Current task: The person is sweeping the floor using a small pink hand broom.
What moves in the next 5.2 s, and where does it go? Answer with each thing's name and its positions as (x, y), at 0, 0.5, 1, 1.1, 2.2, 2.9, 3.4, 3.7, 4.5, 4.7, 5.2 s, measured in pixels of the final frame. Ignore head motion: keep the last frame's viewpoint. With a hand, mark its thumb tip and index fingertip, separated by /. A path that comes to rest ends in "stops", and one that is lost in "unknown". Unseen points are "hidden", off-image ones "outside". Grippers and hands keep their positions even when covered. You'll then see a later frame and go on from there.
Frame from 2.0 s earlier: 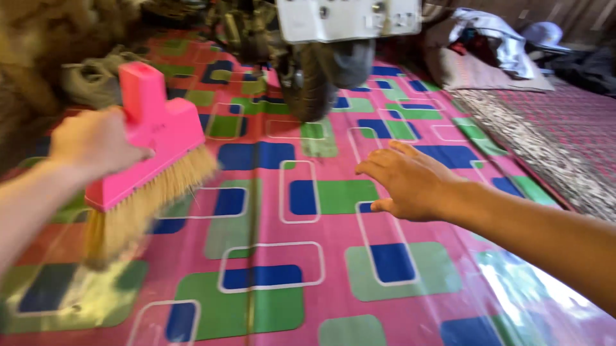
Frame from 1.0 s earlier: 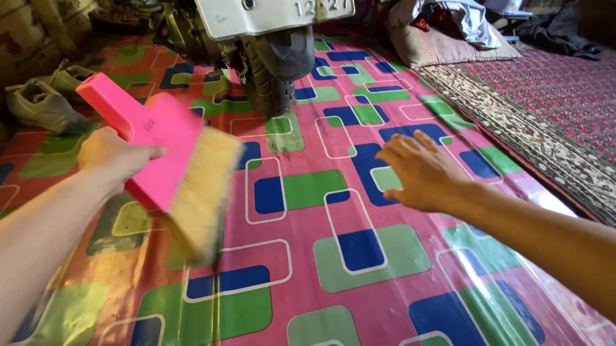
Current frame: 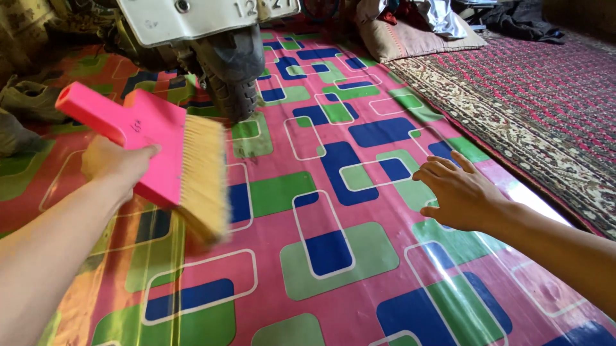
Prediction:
pink hand broom with yellow bristles: (164, 156) (342, 222) (255, 145) (279, 146) (332, 167) (382, 205) (506, 234) (523, 265) outside outside (406, 171)
left hand: (157, 149)/(132, 142) (335, 208)/(319, 205) (257, 141)/(226, 125) (278, 140)/(250, 130) (329, 159)/(307, 153) (381, 203)/(349, 188) (505, 231)/(477, 219) (522, 260)/(484, 245) outside/(582, 274) outside/(574, 280) (406, 173)/(384, 162)
right hand: (423, 213)/(413, 177) (409, 207)/(400, 169) (420, 199)/(413, 162) (416, 182)/(412, 146) (504, 240)/(492, 187) (556, 319)/(552, 257) outside outside outside outside outside

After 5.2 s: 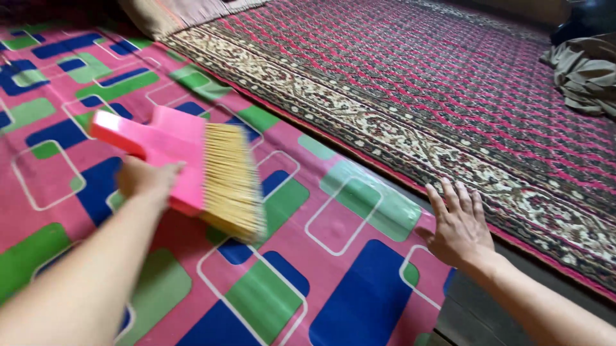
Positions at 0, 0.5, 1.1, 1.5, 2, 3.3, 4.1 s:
pink hand broom with yellow bristles: (185, 163) (216, 204) (29, 136) (82, 120) outside (53, 186) (64, 123)
left hand: (184, 166)/(154, 164) (194, 189)/(169, 171) (5, 136)/outside (11, 124)/outside outside outside outside
right hand: (418, 231)/(430, 183) (335, 206)/(333, 155) (289, 185)/(266, 133) (145, 112)/outside (31, 146)/(30, 82) (69, 184)/(58, 145) (67, 132)/(63, 96)

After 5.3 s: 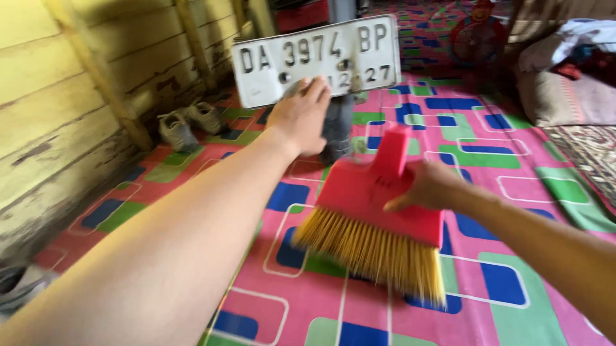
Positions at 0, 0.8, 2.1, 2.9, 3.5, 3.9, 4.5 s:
pink hand broom with yellow bristles: (377, 207) (351, 205) (355, 250) (424, 249) (432, 218) (434, 238) (477, 237)
left hand: (318, 142)/(326, 88) (273, 185)/(267, 171) (277, 242)/(289, 220) (282, 253)/(300, 229) (329, 241)/(337, 196) (402, 249)/(392, 208) (445, 254)/(448, 218)
right hand: (387, 212)/(394, 184) (353, 209)/(372, 178) (369, 247)/(378, 227) (446, 250)/(444, 228) (449, 224)/(449, 196) (457, 247)/(464, 214) (519, 254)/(518, 193)

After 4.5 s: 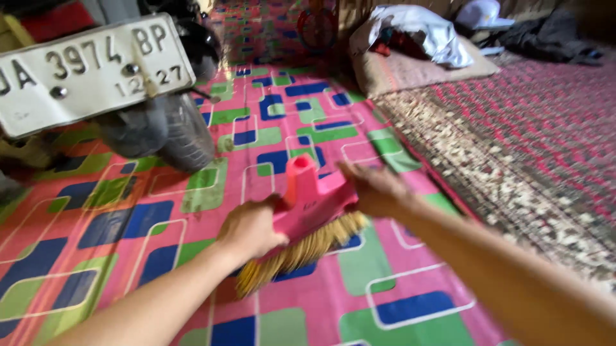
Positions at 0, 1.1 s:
pink hand broom with yellow bristles: (310, 216) (410, 257)
left hand: (288, 241)/(286, 207) (397, 269)/(378, 236)
right hand: (347, 218)/(335, 168) (461, 283)/(452, 235)

